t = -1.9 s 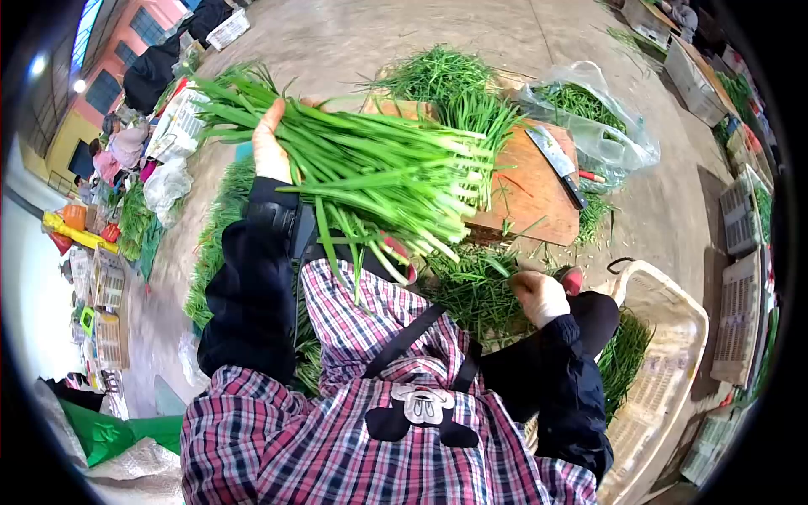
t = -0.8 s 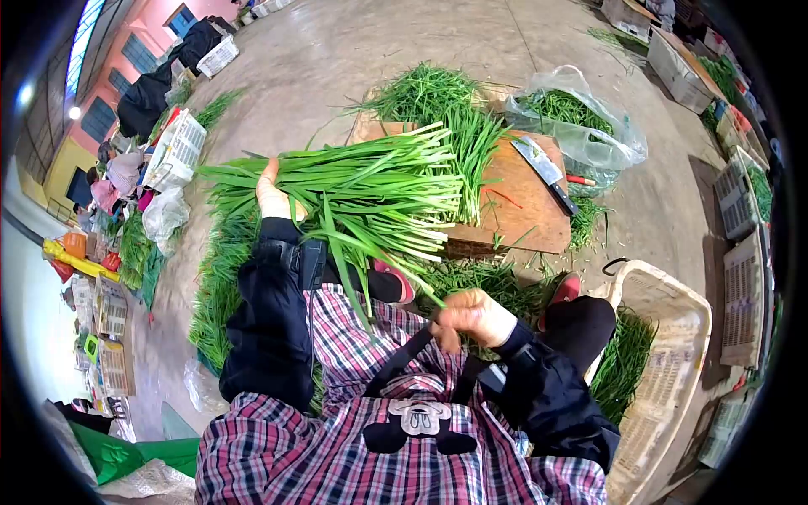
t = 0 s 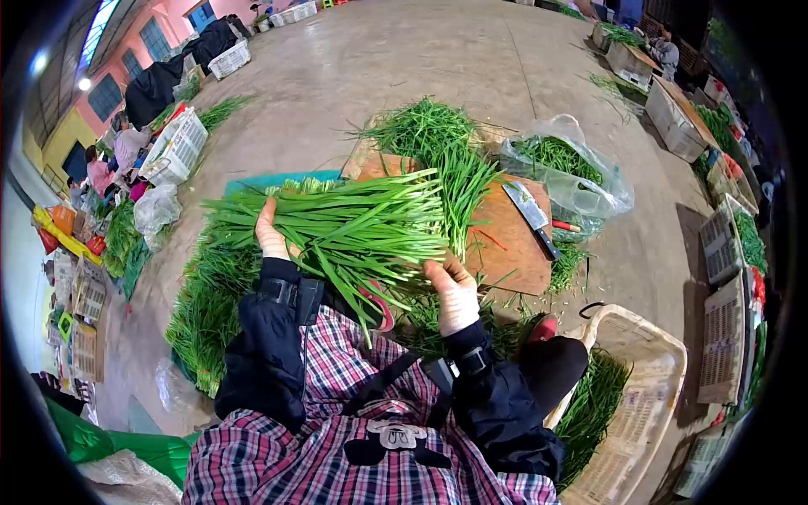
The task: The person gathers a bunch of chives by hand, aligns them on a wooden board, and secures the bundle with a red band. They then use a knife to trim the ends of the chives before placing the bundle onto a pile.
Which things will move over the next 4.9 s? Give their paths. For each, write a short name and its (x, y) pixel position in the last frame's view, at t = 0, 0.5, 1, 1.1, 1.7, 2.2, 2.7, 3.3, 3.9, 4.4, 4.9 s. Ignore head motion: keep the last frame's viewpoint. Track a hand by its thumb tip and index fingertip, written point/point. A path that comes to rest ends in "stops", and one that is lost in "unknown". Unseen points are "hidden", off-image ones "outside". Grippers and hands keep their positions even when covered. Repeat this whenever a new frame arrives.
bunch of green chives: (343, 227) (351, 233) (363, 233) (359, 233) (366, 231) (346, 233) (342, 235) (347, 246) (339, 246) (333, 251) (341, 264)
left hand: (271, 196)/(291, 192) (270, 206)/(288, 200) (285, 212)/(301, 206) (282, 212)/(296, 206) (284, 194)/(305, 191) (273, 184)/(295, 188) (266, 184)/(292, 189) (268, 205)/(295, 206) (265, 203)/(290, 204) (254, 211)/(275, 208) (255, 219)/(282, 216)
right hand: (428, 266)/(428, 257) (419, 311)/(426, 300) (435, 308)/(437, 302) (444, 327)/(444, 318) (425, 268)/(424, 254) (451, 358)/(447, 356) (454, 273)/(462, 244) (440, 245)/(438, 234) (460, 299)/(460, 276) (460, 337)/(455, 330) (435, 256)/(434, 246)

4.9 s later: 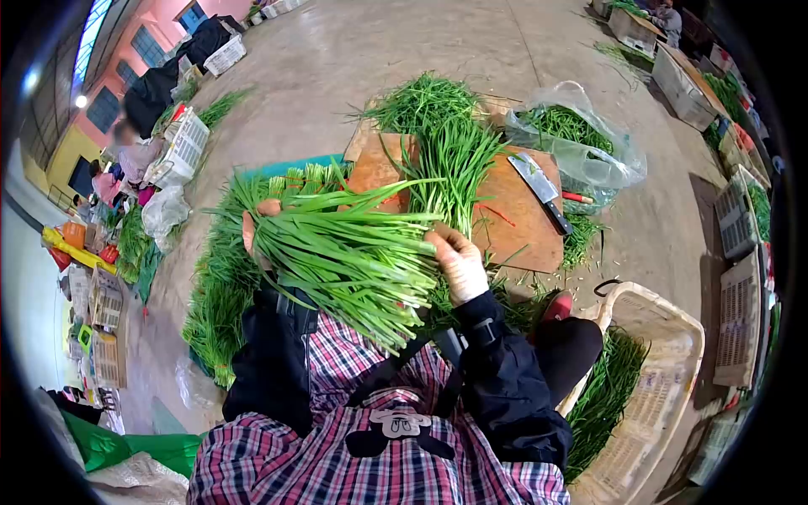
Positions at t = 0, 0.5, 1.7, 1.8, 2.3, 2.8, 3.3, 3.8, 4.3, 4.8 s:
bunch of green chives: (335, 252) (321, 246) (339, 231) (345, 229) (335, 204) (333, 183) (357, 177) (354, 182) (344, 194) (333, 186)
left hand: (244, 215)/(270, 208) (232, 220)/(254, 213) (266, 212)/(290, 204) (265, 205)/(292, 199) (271, 151)/(293, 153) (294, 122)/(310, 125) (313, 121)/(332, 125) (280, 130)/(301, 129) (275, 161)/(295, 153) (296, 145)/(317, 143)
right hand: (431, 238)/(431, 227) (487, 282)/(490, 276) (441, 263)/(448, 228) (428, 260)/(424, 243) (470, 286)/(458, 273) (457, 294)/(456, 288) (398, 278)/(409, 274) (445, 307)/(450, 284) (406, 316)/(400, 319) (465, 316)/(463, 307)

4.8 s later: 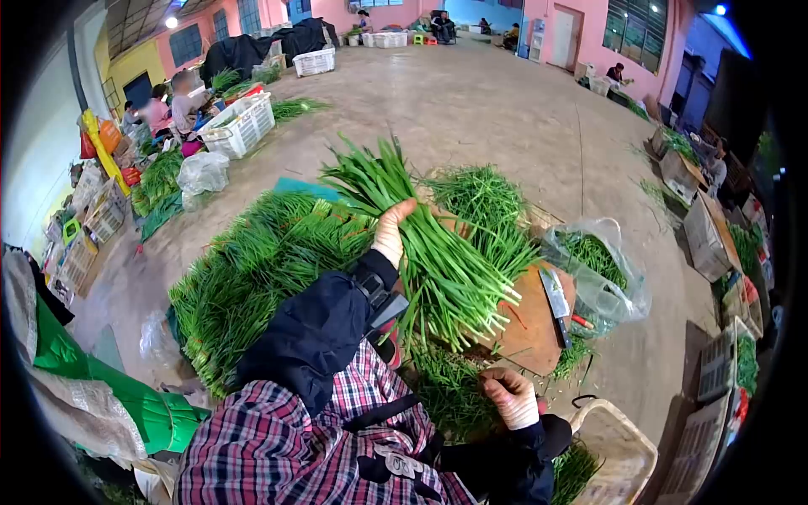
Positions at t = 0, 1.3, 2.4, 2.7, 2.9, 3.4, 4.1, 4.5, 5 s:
bunch of green chives: (423, 246) (471, 307) (470, 325) (449, 288) (435, 278) (420, 269) (440, 277) (429, 267) (424, 279)
left hand: (409, 199)/(423, 206) (461, 357)/(481, 330) (461, 346)/(473, 327) (450, 312)/(458, 315) (437, 256)/(448, 263) (377, 190)/(396, 206) (398, 179)/(419, 193) (371, 190)/(391, 203) (377, 198)/(396, 209)
right hand: (486, 382)/(484, 377) (475, 261)/(475, 271) (512, 110)/(511, 92) (524, 270)/(529, 260) (467, 357)/(480, 328) (512, 388)/(506, 392) (493, 359)/(492, 345) (528, 350)/(526, 335) (514, 335)/(512, 325)

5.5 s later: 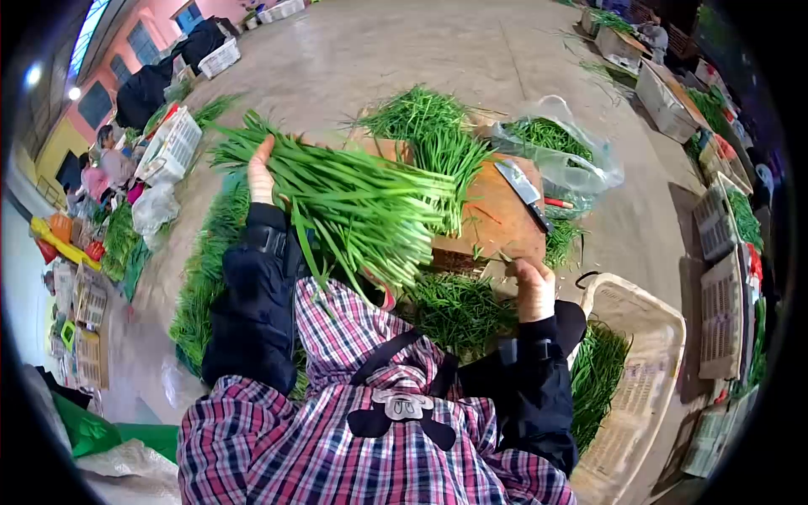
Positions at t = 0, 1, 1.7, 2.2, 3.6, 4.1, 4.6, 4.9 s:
bunch of green chives: (341, 196) (353, 176) (351, 179) (364, 164) (331, 151) (344, 147) (324, 135) (421, 154)
left hand: (271, 136)/(293, 136) (291, 131)/(307, 130) (276, 137)/(296, 135) (287, 114)/(305, 112) (275, 97)/(291, 101) (292, 89)/(312, 97) (309, 89)/(329, 97) (442, 95)/(451, 109)
right hand: (520, 265)/(511, 263) (395, 249)/(412, 249) (459, 279)/(464, 277) (384, 273)/(394, 245) (510, 357)/(513, 342) (432, 273)/(424, 279) (472, 320)/(494, 255) (465, 231)/(481, 152)

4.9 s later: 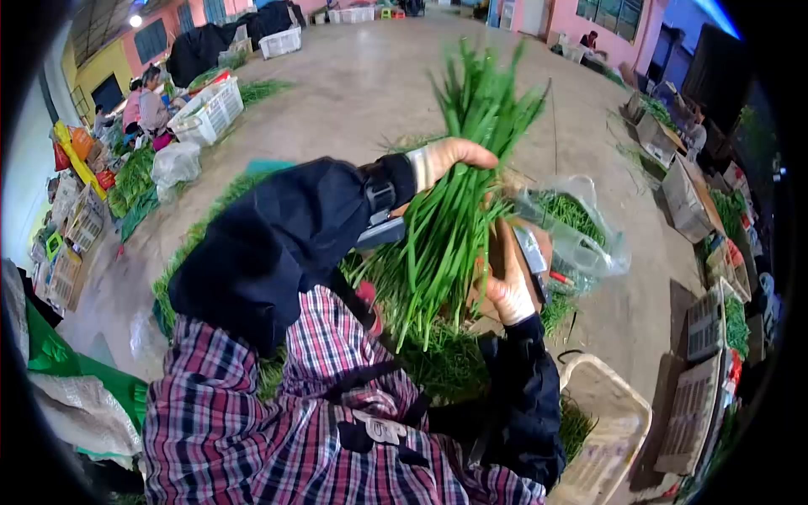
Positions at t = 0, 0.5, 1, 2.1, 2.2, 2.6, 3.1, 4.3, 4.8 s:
bunch of green chives: (457, 208) (517, 312) (516, 330) (519, 275) (516, 271) (492, 288) (497, 282) (454, 218) (457, 218)
left hand: (492, 160)/(496, 175) (582, 278)/(565, 263) (475, 237)/(455, 246) (498, 292)/(506, 294) (496, 283)/(499, 287) (478, 298)/(481, 302) (487, 309)/(483, 319) (445, 224)/(427, 232) (458, 224)/(424, 221)
right hand: (477, 288)/(508, 219) (543, 315)/(532, 289) (544, 322)/(533, 296) (520, 256)/(522, 261) (521, 248)/(518, 256) (503, 297)/(489, 300) (480, 329)/(489, 327) (445, 230)/(464, 235) (451, 240)/(457, 237)

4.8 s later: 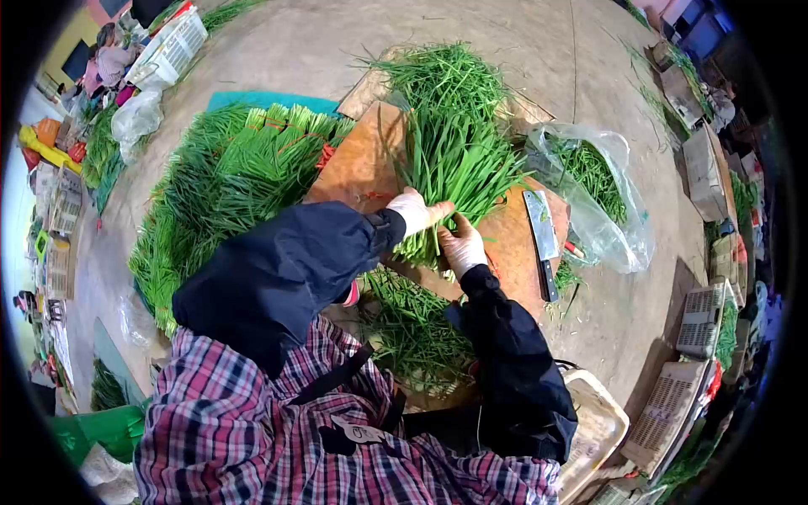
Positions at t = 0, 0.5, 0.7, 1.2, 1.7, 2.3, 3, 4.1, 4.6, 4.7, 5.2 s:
red band: (371, 196) (371, 196) (371, 196) (371, 196) (387, 202) (400, 207) (480, 242) (473, 234) (473, 228) (468, 228) (420, 214)
left hand: (452, 207)/(407, 189) (443, 221)/(404, 193) (437, 223)/(412, 201) (402, 221)/(395, 213) (373, 198)/(370, 187) (388, 199)/(386, 196) (411, 200)/(407, 200) (406, 196)/(408, 191) stops
right hand: (441, 220)/(451, 210) (453, 250)/(455, 231) (428, 207)/(421, 193) (410, 200)/(405, 193) (408, 197)/(404, 191) (409, 191)/(403, 179) (515, 196)/(519, 182) (483, 235)/(481, 237) (481, 235)/(480, 231) (480, 234)/(479, 231) (437, 220)/(439, 216)

